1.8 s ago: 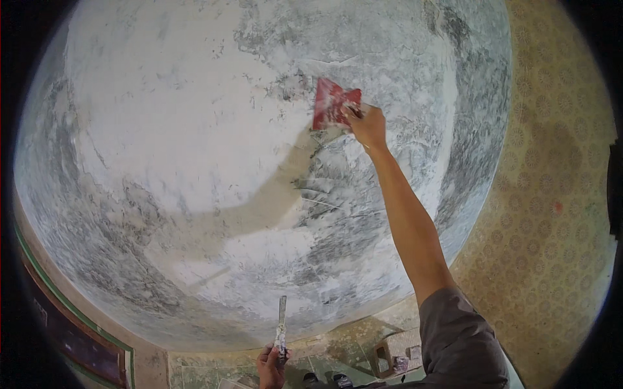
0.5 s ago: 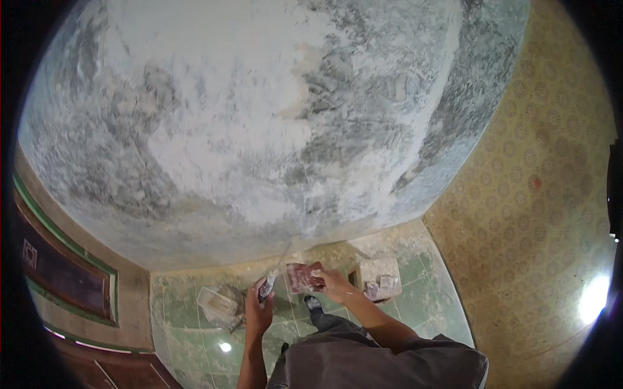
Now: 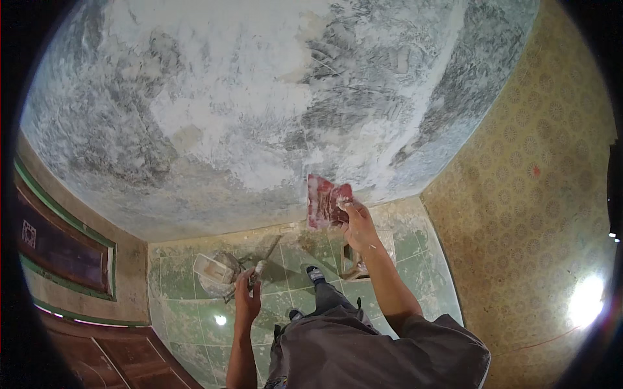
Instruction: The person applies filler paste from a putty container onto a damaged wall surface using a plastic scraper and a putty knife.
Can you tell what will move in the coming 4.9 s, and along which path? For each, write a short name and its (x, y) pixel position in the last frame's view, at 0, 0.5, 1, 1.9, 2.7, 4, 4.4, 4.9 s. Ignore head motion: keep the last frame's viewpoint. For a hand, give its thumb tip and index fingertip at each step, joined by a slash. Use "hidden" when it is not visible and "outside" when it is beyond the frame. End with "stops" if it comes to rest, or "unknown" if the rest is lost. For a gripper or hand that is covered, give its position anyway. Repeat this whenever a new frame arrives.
red plastic scraper: (327, 202) (326, 173) (336, 156) (368, 67) (317, 21) (305, 1) (320, 13) (328, 12)
metal putty knife: (261, 264) (277, 209) (315, 169) (285, 182) (276, 176) (252, 172) (252, 175) (248, 176)
left hand: (257, 281)/(253, 270) (271, 230)/(271, 226) (305, 192)/(303, 176) (286, 200)/(278, 192) (272, 195)/(274, 192) (242, 188)/(246, 187) stops
right hand: (342, 204)/(338, 203) (336, 175)/(332, 173) (347, 153)/(341, 156) (377, 87)/(374, 65) (329, 38)/(324, 21) (319, 18)/(306, 4) (335, 26)/(317, 16) (341, 29)/(328, 14)

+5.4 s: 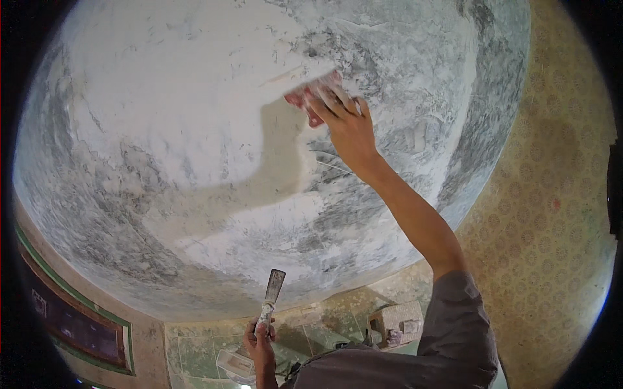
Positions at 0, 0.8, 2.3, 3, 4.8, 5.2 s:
red plastic scraper: (314, 96) (315, 60) (348, 44) (344, 61) (287, 289) (256, 342)
metal putty knife: (269, 304) (271, 302) (285, 301) (280, 302) (258, 337) (232, 379)
left hand: (260, 322)/(266, 319) (263, 321)/(267, 315) (278, 322)/(280, 316) (272, 324)/(276, 318) (271, 355)/(261, 348) outside
right hand: (333, 114)/(314, 96) (330, 81)/(314, 58) (355, 70)/(342, 47) (351, 88)/(335, 63) (297, 271)/(296, 272) (261, 336)/(258, 338)

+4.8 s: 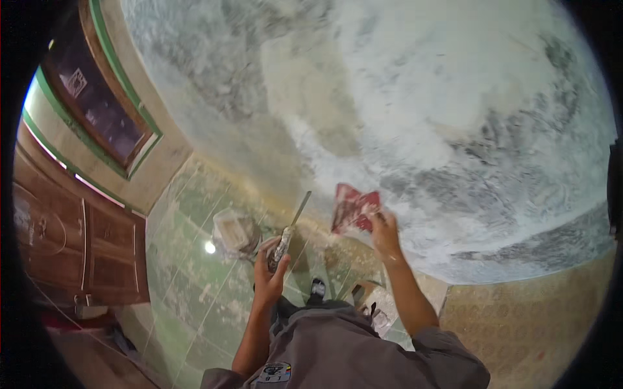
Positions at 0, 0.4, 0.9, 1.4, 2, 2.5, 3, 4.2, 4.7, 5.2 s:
red plastic scraper: (354, 209) (273, 233) (269, 260) (281, 293) (278, 286) (240, 244) (231, 212) (209, 216) (221, 224) (291, 210)
metal putty knife: (288, 231) (219, 250) (212, 242) (233, 241) (225, 245) (210, 249) (182, 236) (170, 216) (186, 219) (211, 215)
left hand: (285, 258)/(280, 244) (211, 270)/(209, 258) (210, 250)/(206, 246) (235, 249)/(233, 242) (221, 246)/(220, 246) (204, 257)/(203, 250) (173, 249)/(171, 242) (154, 228)/(158, 227) (175, 239)/(167, 234) (199, 230)/(198, 223)
right hand: (378, 201)/(374, 201) (284, 231)/(279, 230) (275, 259)/(281, 257) (289, 291)/(289, 290) (286, 284)/(286, 283) (248, 243)/(246, 242) (241, 213)/(241, 212) (214, 221)/(219, 220) (234, 223)/(230, 223) (311, 218)/(311, 210)

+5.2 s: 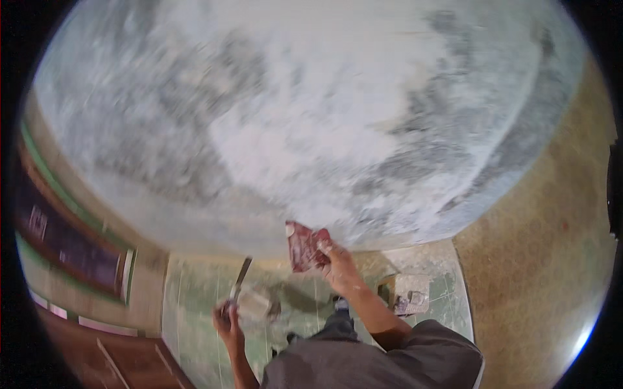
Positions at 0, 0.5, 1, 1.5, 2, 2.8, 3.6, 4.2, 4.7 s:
red plastic scraper: (307, 246) (430, 131) (437, 27) (446, 38) (426, 18) (433, 58) (445, 61) (434, 38) (444, 48)
metal putty knife: (237, 288) (283, 234) (308, 214) (308, 213) (309, 212) (301, 213) stops
left hand: (234, 306)/(229, 301) (274, 255)/(276, 255) (298, 234)/(300, 237) (298, 231)/(301, 233) (296, 230)/(298, 233) (287, 228)/(289, 233) (285, 223)/(287, 228) stops
right hand: (327, 243)/(322, 238) (438, 140)/(437, 138) (442, 46)/(443, 28) (449, 59)/(447, 39) (433, 41)/(425, 20) (441, 79)/(435, 56) (445, 86)/(443, 59) (438, 62)/(433, 37) (445, 71)/(441, 47)

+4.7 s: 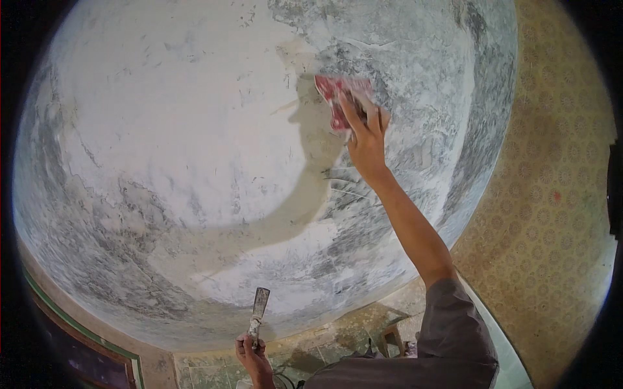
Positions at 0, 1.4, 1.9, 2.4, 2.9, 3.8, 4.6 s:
red plastic scraper: (344, 99) (306, 104) (366, 86) (332, 76) (343, 96) (340, 89) (310, 108)
right hand: (356, 126)/(338, 100) (327, 131)/(305, 108) (361, 123)/(357, 89) (346, 108)/(327, 78) (357, 126)/(336, 97) (350, 113)/(332, 86) (337, 129)/(307, 109)

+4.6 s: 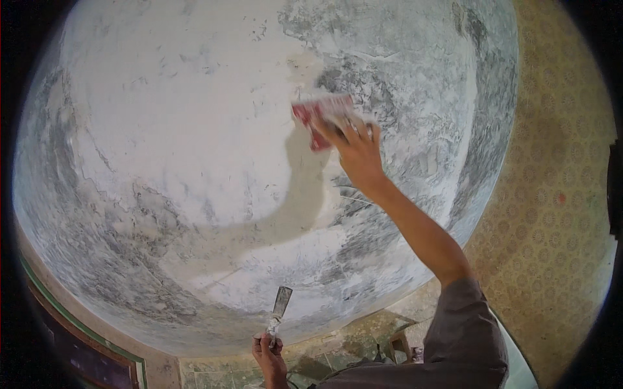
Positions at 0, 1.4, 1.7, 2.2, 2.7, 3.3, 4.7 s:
red plastic scraper: (323, 118) (339, 125) (340, 148) (350, 148) (356, 138) (324, 145) (377, 234)
metal putty knife: (276, 317) (280, 314) (278, 315) (276, 317) (276, 319) (275, 321) (323, 295)
left hand: (263, 334)/(265, 337) (265, 329)/(268, 334) (263, 331)/(267, 335) (262, 333)/(265, 336) (263, 335)/(266, 338) (262, 336)/(266, 338) (304, 317)/(305, 314)
right hand: (348, 137)/(320, 118) (357, 151)/(337, 132) (358, 170)/(335, 151) (367, 169)/(348, 149) (370, 162)/(352, 138) (333, 171)/(320, 146) (389, 243)/(386, 241)

